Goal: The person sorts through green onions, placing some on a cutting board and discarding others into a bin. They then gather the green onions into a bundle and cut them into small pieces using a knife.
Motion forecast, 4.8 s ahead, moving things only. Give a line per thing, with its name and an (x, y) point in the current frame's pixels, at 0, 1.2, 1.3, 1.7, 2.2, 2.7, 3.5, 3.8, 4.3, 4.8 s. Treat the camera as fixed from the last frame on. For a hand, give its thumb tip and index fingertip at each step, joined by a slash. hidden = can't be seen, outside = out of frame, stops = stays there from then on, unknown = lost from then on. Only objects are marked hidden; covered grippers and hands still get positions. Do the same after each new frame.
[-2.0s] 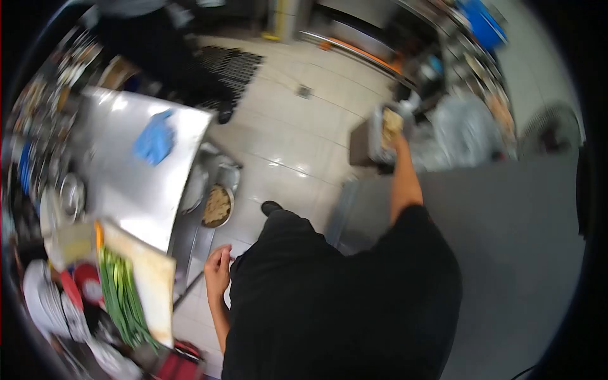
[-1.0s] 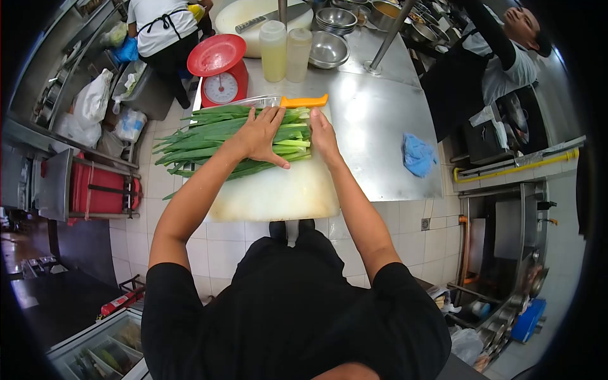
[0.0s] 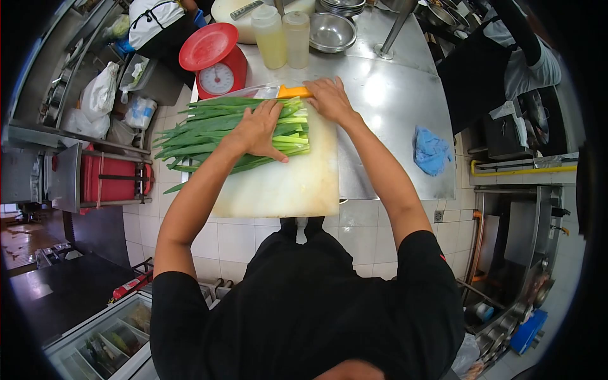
bunch of green onions: (231, 133) (231, 139) (229, 138) (223, 137) (214, 136) (211, 140) (196, 160) (189, 162) (183, 156) (179, 150)
chef's knife with orange handle: (280, 91) (376, 118) stops
left hand: (282, 160)/(278, 104) (282, 159)/(277, 104) (282, 160)/(278, 103) (282, 160)/(275, 98) (278, 164)/(275, 103) (272, 160)/(271, 114) (235, 181)/(234, 124) (227, 163)/(229, 132) (230, 178)/(232, 130) (170, 165)/(154, 137)
right hand: (312, 98)/(308, 84) (365, 120)/(357, 111) (339, 98)/(321, 94) (302, 88)/(282, 92) (291, 157)/(275, 98) (289, 155)/(277, 112) (268, 147)/(264, 130) (257, 154)/(259, 139) (255, 155)/(254, 134) (241, 152)/(248, 137)

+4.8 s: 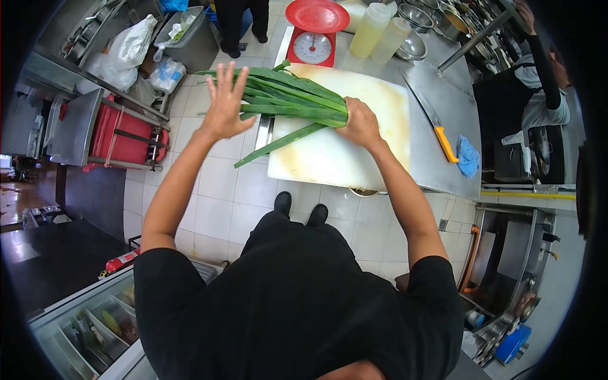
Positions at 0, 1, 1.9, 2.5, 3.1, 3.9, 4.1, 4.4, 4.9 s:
bunch of green onions: (280, 98) (276, 92) (279, 98) (269, 105) (261, 111) (264, 110) (264, 111) (267, 109) (280, 109)
left hand: (257, 113)/(260, 75) (254, 116)/(253, 111) (308, 125)/(325, 90) (299, 125)/(311, 102) (303, 125)/(309, 100) (352, 147)/(340, 87) (346, 146)/(338, 89) (345, 143)/(337, 91) (339, 113)/(332, 108)
right hand: (336, 120)/(345, 108) (332, 119)/(339, 106) (329, 121)/(337, 108) (324, 125)/(330, 108) (323, 126)/(328, 105) (328, 117)/(330, 107) (329, 118)/(328, 110) (326, 127)/(323, 108) (376, 166)/(381, 150)

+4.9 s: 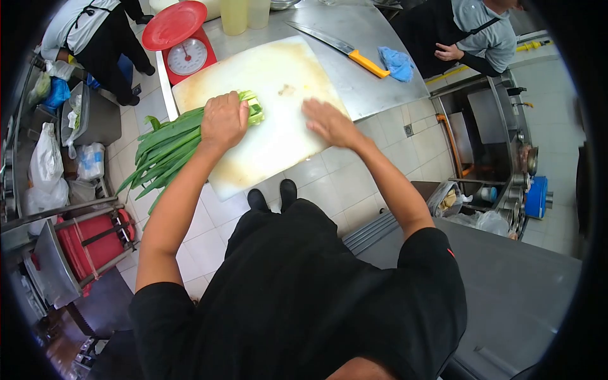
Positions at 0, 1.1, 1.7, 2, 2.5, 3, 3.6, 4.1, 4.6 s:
chef's knife with orange handle: (348, 50) (354, 59) (282, 116) (274, 121) (280, 135) (268, 119) (269, 105) (263, 115) (265, 102)
left hand: (245, 104)/(236, 102) (242, 106)/(237, 99) (247, 107)/(245, 95) (248, 109)/(249, 99) (247, 112)/(252, 98) (246, 112)/(252, 97) (246, 111)/(249, 97) stops
right hand: (311, 129)/(307, 110) (358, 79)/(359, 70) (284, 139)/(294, 138) (281, 145)/(289, 148) (294, 171)/(300, 172) (277, 149)/(285, 150) (278, 129)/(286, 131) (274, 143)/(280, 142) (273, 123)/(281, 126)

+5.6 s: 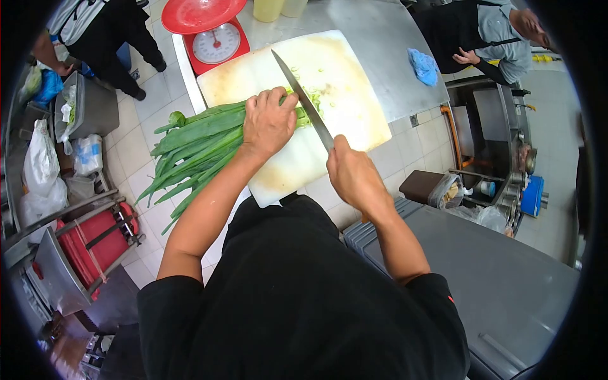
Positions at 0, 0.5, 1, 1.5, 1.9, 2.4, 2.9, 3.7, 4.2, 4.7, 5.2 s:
bunch of green onions: (220, 139) (218, 143) (215, 141) (212, 144) (214, 143) (212, 145) (210, 142) (208, 144) (209, 145) (209, 142) (215, 143)
chef's knife with orange handle: (320, 127) (303, 109) (316, 133) (312, 111) (309, 129) (317, 125) (290, 107) (291, 110) (311, 137) (291, 111) (329, 109)
left hand: (291, 112)/(295, 99) (290, 114)/(292, 102) (288, 111)/(290, 99) (283, 110)/(286, 99) (286, 112)/(288, 101) (283, 110)/(284, 100) (284, 111)/(284, 102) (282, 112)/(283, 103) stops
right hand: (333, 151)/(341, 153) (309, 132)/(317, 133) (328, 160)/(334, 161) (319, 134)/(327, 135) (317, 154)/(325, 155) (326, 148)/(334, 150) (304, 140)/(310, 139) (304, 144)/(310, 143) (325, 165)/(333, 166) (299, 137)/(305, 136) (337, 127)/(344, 130)

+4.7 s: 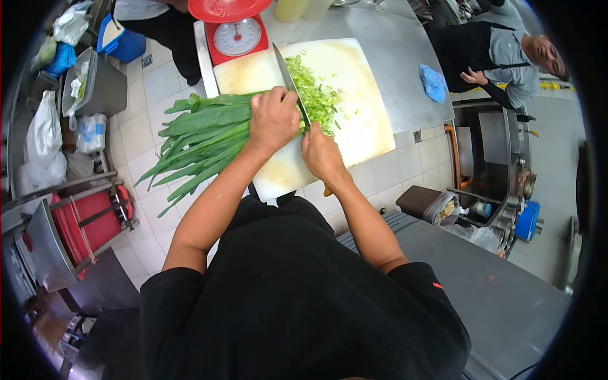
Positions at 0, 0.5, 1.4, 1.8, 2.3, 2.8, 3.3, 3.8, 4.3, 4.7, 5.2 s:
bunch of green onions: (219, 130) (225, 132) (221, 136) (221, 140) (222, 139) (212, 141) (220, 149) (206, 142) (215, 134) (212, 137) (213, 142)
chef's knife with orange handle: (302, 110) (340, 112) (353, 103) stops
left hand: (293, 108)/(294, 99) (292, 107)/(292, 100) (285, 107)/(288, 102) (286, 109)/(288, 102) (287, 107)/(289, 100) (273, 121)/(258, 83) (257, 144)/(255, 119) (296, 141)/(277, 85) (315, 134)/(277, 90) (311, 137)/(280, 89) (306, 130)/(277, 88)
right hand: (307, 136)/(313, 136) (345, 130)/(351, 134) (277, 59)/(273, 55) (301, 161)/(295, 156) (303, 148)/(307, 110) (280, 144)/(266, 91) (273, 137)/(273, 117) (275, 127)/(272, 106) (276, 119)/(275, 105) (276, 125)/(270, 105) (279, 125)/(272, 104)

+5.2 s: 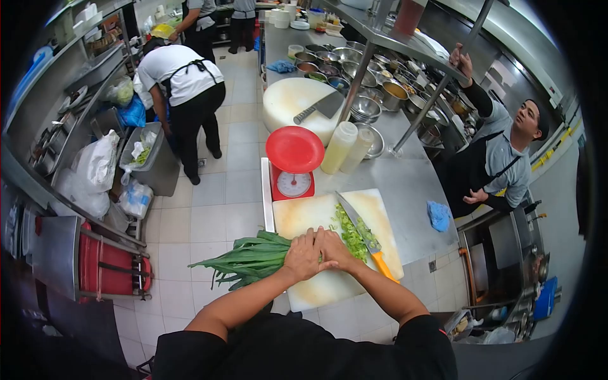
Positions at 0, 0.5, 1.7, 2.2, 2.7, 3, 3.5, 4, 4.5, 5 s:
chef's knife with orange handle: (371, 242) (371, 242) (350, 248) (341, 243) (341, 274) (351, 277) (342, 275) (346, 267) (330, 253) (339, 278)
left hand: (336, 261)/(319, 229) (321, 251)/(319, 245) (323, 252)/(325, 245) stops
right hand: (315, 257)/(312, 240) (318, 270)/(319, 227) (335, 269)/(350, 256) (328, 265)/(344, 253) (346, 287)/(351, 288) (354, 296)/(360, 298) (349, 294)/(352, 294) (349, 283)/(355, 285) (332, 271)/(337, 271) (345, 295)/(351, 297)

